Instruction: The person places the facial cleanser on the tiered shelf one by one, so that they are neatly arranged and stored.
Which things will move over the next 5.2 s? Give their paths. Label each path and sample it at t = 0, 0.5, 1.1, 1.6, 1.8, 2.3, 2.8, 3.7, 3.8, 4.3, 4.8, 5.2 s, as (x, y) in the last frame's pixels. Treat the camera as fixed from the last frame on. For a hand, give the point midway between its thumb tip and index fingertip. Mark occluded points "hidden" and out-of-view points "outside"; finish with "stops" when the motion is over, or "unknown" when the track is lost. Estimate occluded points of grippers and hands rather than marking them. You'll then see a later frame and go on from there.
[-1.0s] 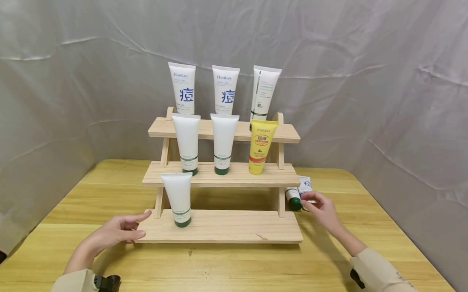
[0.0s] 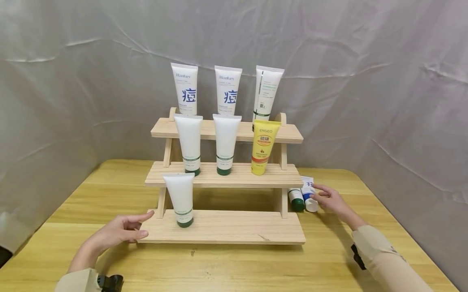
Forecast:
white cleanser tube with blue band: (309, 193) (309, 193) (308, 193) (311, 197) (314, 192) (320, 189) (327, 187) (326, 187) (324, 188) (308, 189) (285, 195) (267, 197)
right hand: (313, 190) (309, 189) (308, 193) (311, 196) (314, 192) (318, 187) (321, 187) (322, 189) (320, 191) (303, 197) (280, 201) (264, 202)

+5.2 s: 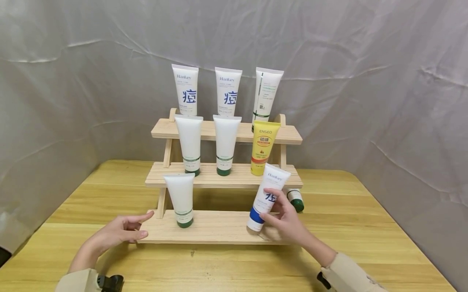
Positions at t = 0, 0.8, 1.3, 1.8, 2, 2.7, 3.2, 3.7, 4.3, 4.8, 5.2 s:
white cleanser tube with blue band: (266, 197) (241, 196) (228, 197) (224, 199) stops
right hand: (264, 203) (237, 200) (225, 203) (223, 208) (224, 209) (232, 214) (248, 217) (267, 217) (290, 211) (300, 205) (303, 200)

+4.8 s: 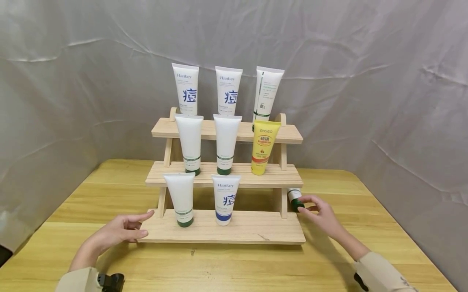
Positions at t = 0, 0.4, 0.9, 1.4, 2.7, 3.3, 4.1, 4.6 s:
white cleanser tube with green cap: (295, 195) (295, 195) (295, 195) (295, 195) (296, 199) (304, 197) (316, 192) (317, 184)
right hand: (300, 204) (303, 199) (304, 193) (301, 193) (294, 195) (303, 195) (314, 193) (315, 189)

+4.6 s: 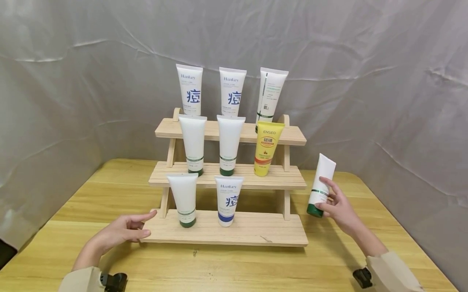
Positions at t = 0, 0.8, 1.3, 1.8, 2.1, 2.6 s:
white cleanser tube with green cap: (321, 186) (311, 183) (295, 188) (279, 194) (271, 196) (266, 199)
right hand: (318, 191) (308, 189) (288, 200) (271, 207) (265, 209) (261, 211)

